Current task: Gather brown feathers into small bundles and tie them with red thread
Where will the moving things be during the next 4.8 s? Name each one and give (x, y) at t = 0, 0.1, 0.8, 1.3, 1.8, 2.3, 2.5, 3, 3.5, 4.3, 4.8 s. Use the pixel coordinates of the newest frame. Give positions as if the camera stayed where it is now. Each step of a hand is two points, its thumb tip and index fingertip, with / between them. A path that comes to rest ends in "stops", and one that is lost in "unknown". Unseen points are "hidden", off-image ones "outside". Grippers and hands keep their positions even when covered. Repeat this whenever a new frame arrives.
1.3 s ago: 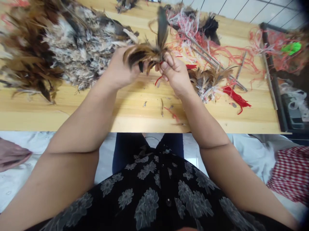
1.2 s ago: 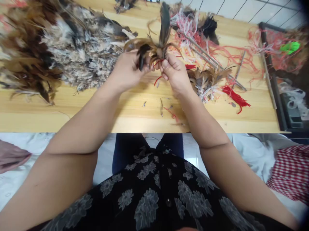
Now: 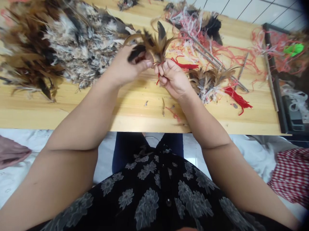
bundle of long brown feathers: (155, 51) (161, 47) (158, 50) (158, 50) (158, 51) (159, 50) stops
piece of red thread: (158, 69) (158, 62) (159, 67) (154, 67) (153, 70) (157, 68) (157, 68) (150, 58) (158, 66) (150, 60) (153, 59)
left hand: (160, 59)/(160, 59) (168, 68)/(167, 64) (161, 62)/(148, 66) (160, 69)/(157, 68) (155, 71)/(156, 69) (157, 72)/(158, 66) (157, 74)/(158, 65) (158, 67)/(153, 55) (160, 64)/(156, 63) (158, 61)/(152, 57) (159, 63)/(155, 60)
right hand: (154, 58)/(163, 72) (157, 60)/(165, 70) (151, 76)/(160, 74) (149, 72)/(161, 74) (149, 73)/(158, 74) (152, 68)/(156, 70) (150, 69)/(157, 72) (151, 67)/(159, 71) (154, 69)/(159, 69) (154, 66)/(158, 69) (155, 70)/(157, 71)

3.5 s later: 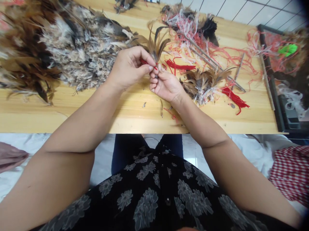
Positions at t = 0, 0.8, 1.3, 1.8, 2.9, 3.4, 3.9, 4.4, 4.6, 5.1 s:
bundle of long brown feathers: (156, 51) (156, 50) (158, 52) (156, 52) (158, 54) (157, 55) (154, 58) (156, 59) (157, 61) (155, 65)
piece of red thread: (155, 67) (147, 62) (150, 61) (148, 60) (148, 62) (148, 61) (153, 67) (155, 71) stops
left hand: (157, 66)/(153, 65) (156, 62)/(149, 59) (157, 65)/(153, 62) (151, 64)/(150, 58) (157, 64)/(153, 62) (156, 64)/(147, 59) (154, 69)/(149, 66) (153, 72)/(150, 70) (155, 72)/(152, 72) (155, 71)/(148, 70)
right hand: (151, 70)/(156, 70) (151, 67)/(156, 71) (152, 72)/(155, 73) (152, 69)/(154, 72) (154, 69)/(153, 74) (149, 63)/(148, 72) (154, 67)/(153, 66) (154, 70)/(156, 72) (155, 72)/(157, 73) (154, 72)/(158, 74)

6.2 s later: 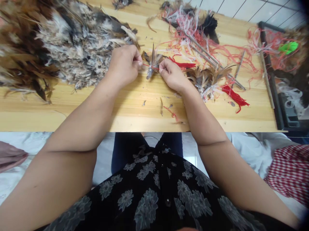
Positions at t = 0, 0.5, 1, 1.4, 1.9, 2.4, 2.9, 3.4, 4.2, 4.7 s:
piece of red thread: (152, 67) (154, 74) (154, 72) (152, 74) (153, 73) (153, 72) (155, 72) (155, 70) (155, 71) (152, 68)
left hand: (142, 64)/(139, 63) (156, 69)/(143, 71) (154, 76)/(152, 71) (153, 78)/(151, 76) (154, 73)/(150, 71) (161, 73)/(150, 68) (155, 74)/(150, 71) (157, 73)/(149, 70) (147, 73)/(152, 72) (149, 69)/(148, 65)
right hand: (158, 70)/(160, 71) (156, 74)/(155, 75) (155, 72)/(154, 74) (155, 73)/(153, 75) (148, 70)/(152, 71) (147, 71)/(152, 71) (153, 71)/(155, 72) (153, 68)/(156, 71) (160, 69)/(160, 71) (151, 72)/(155, 73)

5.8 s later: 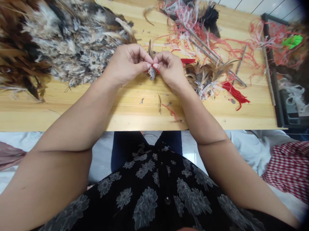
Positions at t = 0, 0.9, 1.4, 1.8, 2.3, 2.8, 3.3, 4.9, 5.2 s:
bundle of long brown feathers: (152, 59) (155, 56) (154, 60) (154, 63) (155, 63) (156, 62) (157, 62) (203, 71) (203, 71)
piece of red thread: (153, 66) (151, 65) (153, 66) (154, 69) (155, 69) (156, 69) (156, 70) (206, 79) (206, 79)
left hand: (156, 67)/(148, 65) (153, 63)/(149, 61) (157, 65)/(150, 64) (157, 70)/(150, 66) (146, 71)/(147, 71) (147, 73)/(146, 72) (152, 77)/(148, 74) (200, 55)/(185, 51) (159, 34)/(151, 39)
right hand: (147, 65)/(153, 66) (151, 65)/(152, 67) (150, 63)/(153, 65) (150, 67)/(156, 69) (159, 69)/(156, 70) (163, 69)/(156, 69) (165, 57)/(162, 47) (165, 59)/(156, 55) (167, 64)/(160, 56)

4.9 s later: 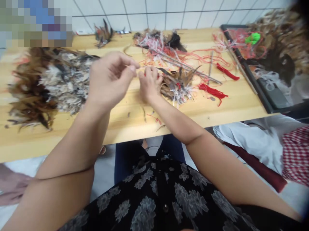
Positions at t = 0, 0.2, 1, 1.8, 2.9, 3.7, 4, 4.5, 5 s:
small tuft of brown feathers: hidden hidden hidden (122, 81) (124, 84) (127, 81) (130, 74) (132, 74) (125, 79)
left hand: (150, 72)/(147, 71) (109, 69)/(118, 69) unknown
right hand: (142, 78)/(136, 76) (147, 81)/(141, 76) (145, 77)/(140, 74) (119, 89)/(125, 92) (117, 85)/(128, 92) (119, 79)/(131, 89) (123, 77)/(133, 87) (125, 78)/(132, 86) (120, 84)/(132, 90)

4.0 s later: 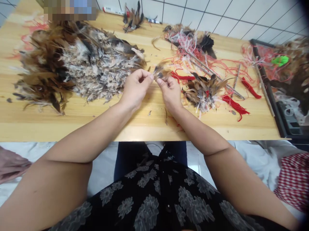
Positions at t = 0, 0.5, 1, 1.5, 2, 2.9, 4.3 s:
small tuft of brown feathers: (160, 71) (162, 71) (155, 76) (145, 68) (147, 71) (152, 78) (171, 64)
left hand: (157, 72)/(148, 80) (161, 79)/(153, 86) (164, 83)/(154, 82) (153, 74)/(145, 75) (153, 74)/(146, 77) (161, 85)/(151, 84) (157, 85)/(151, 84)
right hand: (152, 72)/(157, 84) (153, 73)/(156, 83) (147, 78)/(155, 88) (141, 81)/(149, 87) (143, 85)/(149, 90) (142, 90)/(152, 92) (160, 59)/(157, 75)

